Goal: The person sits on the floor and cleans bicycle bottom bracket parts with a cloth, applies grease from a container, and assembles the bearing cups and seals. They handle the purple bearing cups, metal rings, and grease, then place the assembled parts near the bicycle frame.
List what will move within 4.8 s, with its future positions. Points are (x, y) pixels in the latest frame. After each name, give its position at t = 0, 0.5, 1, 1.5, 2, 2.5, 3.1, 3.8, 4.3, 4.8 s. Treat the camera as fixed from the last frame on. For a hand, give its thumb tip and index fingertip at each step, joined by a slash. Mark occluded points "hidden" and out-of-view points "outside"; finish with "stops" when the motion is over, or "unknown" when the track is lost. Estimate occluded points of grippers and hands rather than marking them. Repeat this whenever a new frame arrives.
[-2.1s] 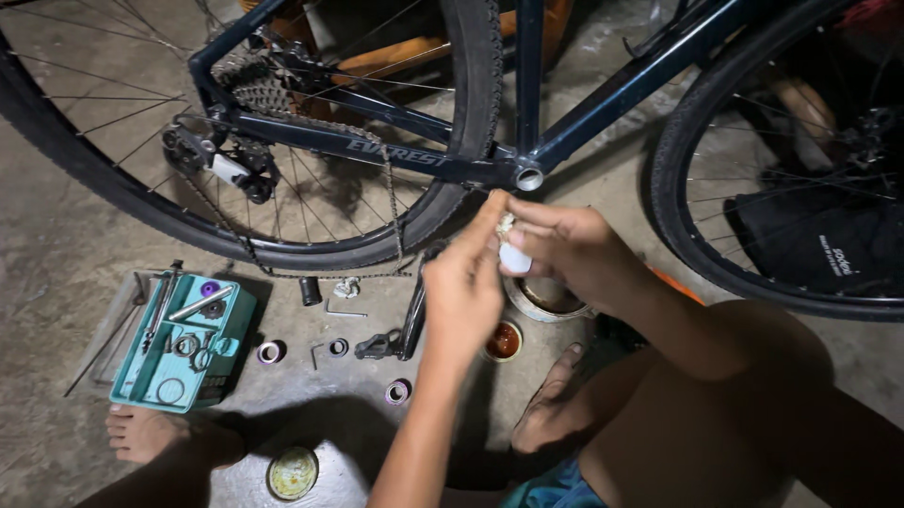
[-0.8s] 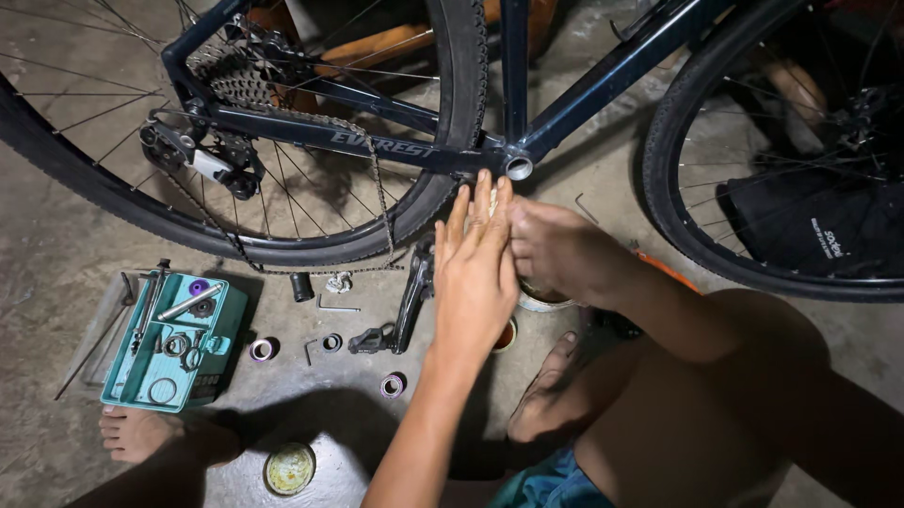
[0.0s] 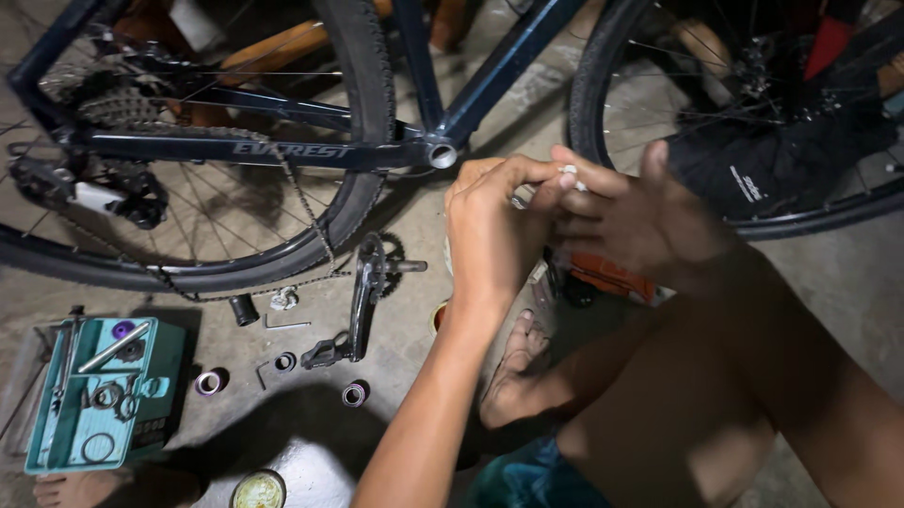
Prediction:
crumpled white tissue: (572, 178) (728, 173) (666, 228) (630, 261) (635, 295) (638, 324) stops
round cream pot with brush: (498, 241) (498, 241) (498, 241) (498, 241) (498, 241) (496, 240) (488, 225) (456, 177) (449, 168) (448, 170)
orange plastic pouch: (610, 275) (610, 275) (610, 275) (610, 275) (610, 275) (610, 275) (610, 275) (610, 275) (610, 275) (614, 248)
left hand: (567, 177)/(552, 169) (613, 223)/(670, 183) (537, 207)/(553, 180) (528, 192)/(542, 181) (544, 195)/(556, 188) (505, 286)/(509, 283) (486, 271)/(480, 274) (457, 224)/(448, 218) (450, 218)/(441, 208) (449, 233)/(444, 206)
right hand: (664, 143)/(551, 162) (752, 183)/(748, 174) (691, 265)/(684, 255) (640, 264)/(638, 262) (598, 324)/(599, 319) (532, 267)/(540, 259) (521, 259)/(531, 244) (487, 200)/(499, 183) (484, 186)/(492, 172) (576, 234)/(584, 219)

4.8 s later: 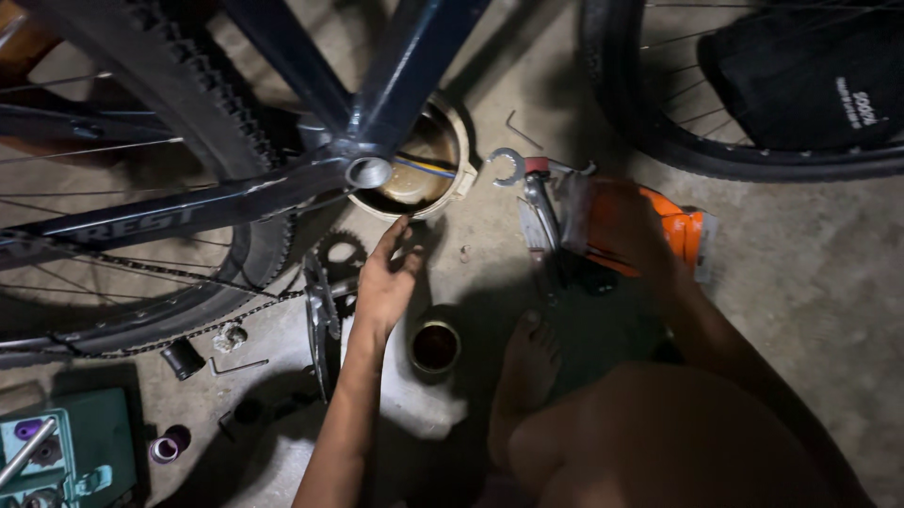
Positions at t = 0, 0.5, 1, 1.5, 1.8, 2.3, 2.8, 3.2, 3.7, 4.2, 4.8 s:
orange plastic pouch: (643, 230) (655, 259) (698, 263) (712, 274) stops
black plastic sleeve tube: hidden (573, 228) (573, 228) (568, 224) (566, 222) (578, 213) (386, 393) (296, 429) (192, 411) (251, 462) outside
left hand: (415, 258)/(404, 218) (474, 274)/(475, 247) (483, 266)/(484, 241) (475, 286)/(479, 248) (477, 307)/(478, 269) (453, 322)/(449, 288) (396, 380)/(386, 315) (324, 389)/(333, 347) (222, 417)/(210, 384) (296, 455)/(258, 416) outside
right hand: (591, 209)/(600, 185) (596, 255)/(616, 222) (643, 257)/(703, 202) (563, 240)/(560, 217) (565, 232)/(565, 215) (582, 214)/(577, 183) (426, 356)/(367, 362) (327, 446)/(249, 435) (561, 286)/(546, 267) (668, 443)/(664, 411) outside

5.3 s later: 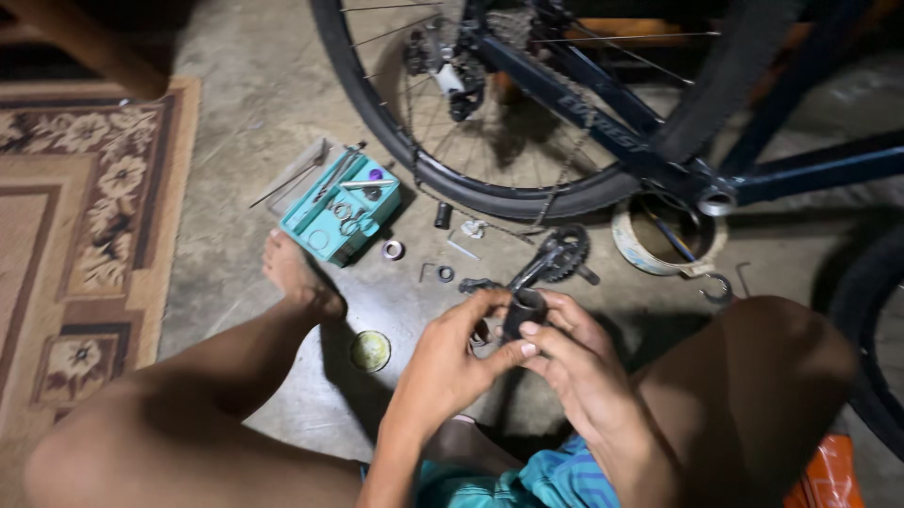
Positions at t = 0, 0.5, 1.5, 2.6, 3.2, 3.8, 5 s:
black plastic sleeve tube: (524, 315) (540, 277) (520, 309) (485, 332) (472, 308) stops
purple bearing cup: (480, 333) (480, 333) (468, 331) (474, 314) (469, 313) stops
left hand: (530, 347)/(509, 297) (445, 311)/(433, 304) (459, 327)/(455, 323) (465, 326)/(462, 308) (470, 316)/(467, 306) (473, 316)/(468, 307) (474, 317)/(472, 297)
right hand: (533, 326)/(523, 298) (566, 272)/(526, 269) (508, 306)/(524, 287) (474, 339)/(482, 330) (467, 315)/(480, 302) (465, 317)/(482, 309) (474, 317)/(486, 294)

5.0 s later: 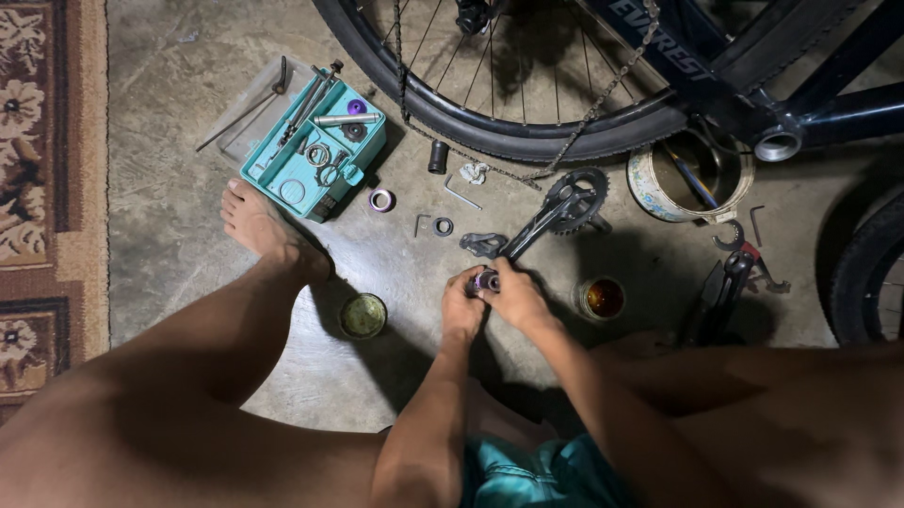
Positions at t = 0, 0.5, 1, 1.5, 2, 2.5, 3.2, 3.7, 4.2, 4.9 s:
black plastic sleeve tube: (489, 282) (490, 286) (491, 287) (491, 281) (489, 301) (468, 291) hidden hidden hidden hidden
purple bearing cup: (477, 284) (481, 283) (478, 284) (483, 279) (481, 280) (453, 263) (423, 247) (418, 235) (422, 250) (427, 263)
left hand: (481, 292)/(479, 269) (492, 300)/(475, 261) (482, 298)/(471, 273) (473, 266)/(473, 281) (477, 266)/(478, 274) (443, 261)/(451, 250) (431, 254)/(427, 237) (433, 245)/(413, 223) (434, 255)/(415, 238) (439, 259)/(419, 242)
right hand: (484, 293)/(496, 267) (504, 300)/(498, 266) (481, 299)/(484, 260) (494, 255)/(487, 279) (488, 289)/(495, 280) (465, 286)/(462, 270) (431, 278)/(428, 253) (436, 250)/(427, 224) (434, 257)/(425, 239) (441, 261)/(434, 242)

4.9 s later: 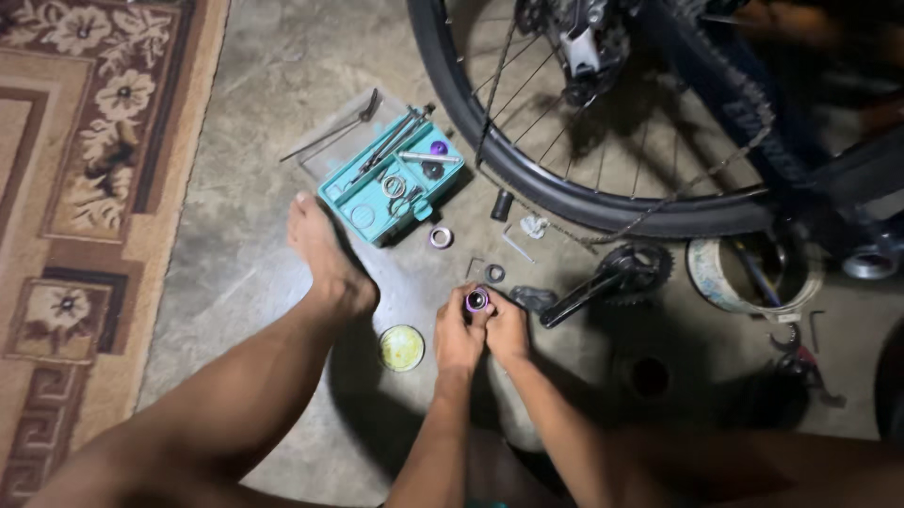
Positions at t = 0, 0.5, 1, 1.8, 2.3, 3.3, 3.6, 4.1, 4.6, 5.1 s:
black plastic sleeve tube: hidden (490, 308) (507, 339) (634, 414) outside stops
purple bearing cup: (477, 301) (459, 272) (470, 255) (672, 277) (777, 337) (816, 364) (840, 382) (840, 386) (849, 378) outside
left hand: (491, 299)/(473, 277) (452, 270)/(461, 268) (450, 251)/(474, 246) (651, 272)/(674, 255) (739, 310)/(777, 308) (834, 409)/(846, 338) (839, 383)/(803, 346) (837, 440)/(855, 354) (841, 410)/(843, 343) outside
right hand: (488, 299)/(484, 278) (481, 320)/(495, 301) (494, 351)/(511, 316) (708, 318)/(699, 287) (834, 424)/(823, 374) (850, 441)/(805, 374) (885, 486)/(881, 429) (881, 487)/(838, 400) outside/(897, 395) outside

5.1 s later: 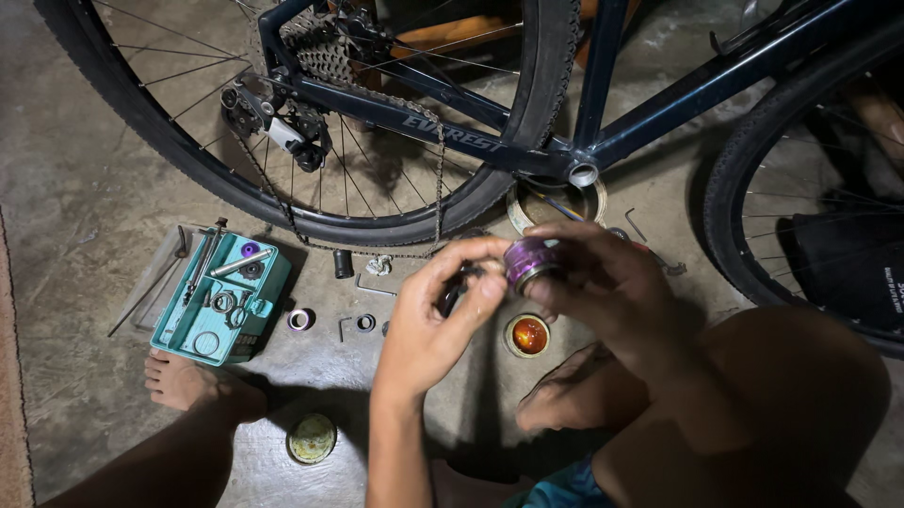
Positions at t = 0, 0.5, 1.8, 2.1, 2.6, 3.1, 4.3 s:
left hand: (505, 285)/(507, 249) (502, 297)/(496, 251) (531, 295)/(518, 226) (523, 299)/(514, 237) (518, 296)/(514, 232) (533, 288)/(527, 238) (538, 294)/(517, 242)
right hand: (537, 292)/(534, 237) (547, 295)/(534, 250) (556, 299)/(559, 238) (558, 304)/(559, 243) (566, 295)/(553, 235) (569, 287)/(555, 246) (579, 257)/(543, 268)

